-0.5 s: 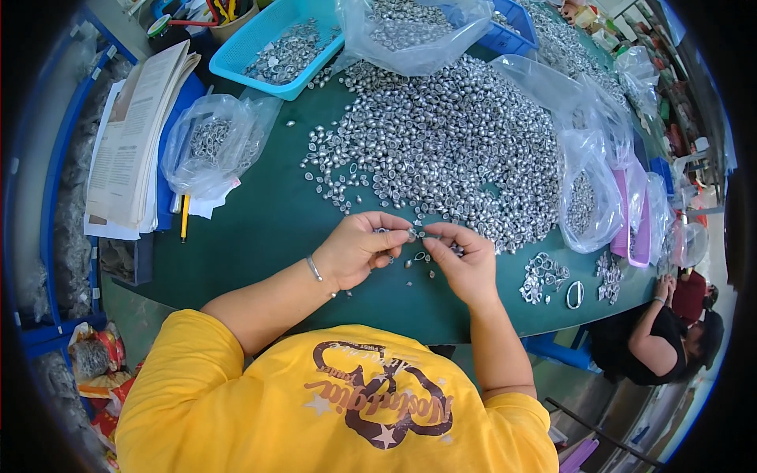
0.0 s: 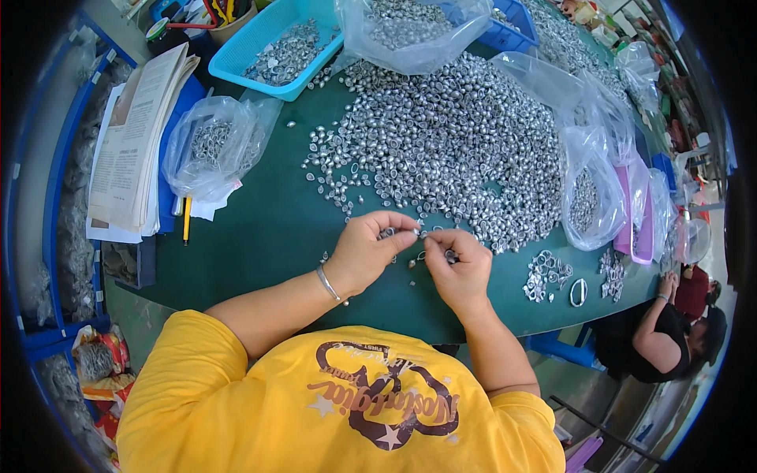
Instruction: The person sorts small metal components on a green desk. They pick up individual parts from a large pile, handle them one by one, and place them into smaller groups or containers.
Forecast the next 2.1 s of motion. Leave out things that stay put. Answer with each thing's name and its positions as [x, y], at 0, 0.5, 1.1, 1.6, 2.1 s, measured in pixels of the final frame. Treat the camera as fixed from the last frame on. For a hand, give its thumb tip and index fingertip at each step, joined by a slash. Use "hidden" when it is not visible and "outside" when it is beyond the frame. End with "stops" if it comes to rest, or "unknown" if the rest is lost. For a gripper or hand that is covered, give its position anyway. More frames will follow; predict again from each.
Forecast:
handful of small silver metal parts: [388, 233] [383, 238] [372, 235] [393, 265] [408, 224]
handful of small silver metal parts: [451, 255] hidden hidden [456, 274] hidden
small silver ring piece: [421, 255] [423, 255] [425, 255] [444, 253] hidden
left hand: [414, 235]/[415, 224] [404, 248]/[407, 235] [392, 240]/[395, 230] [411, 240]/[416, 248] [412, 192]/[436, 193]
right hand: [430, 240]/[432, 236] [416, 265]/[420, 260] [435, 258]/[425, 253] [454, 249]/[443, 248] [423, 243]/[420, 224]

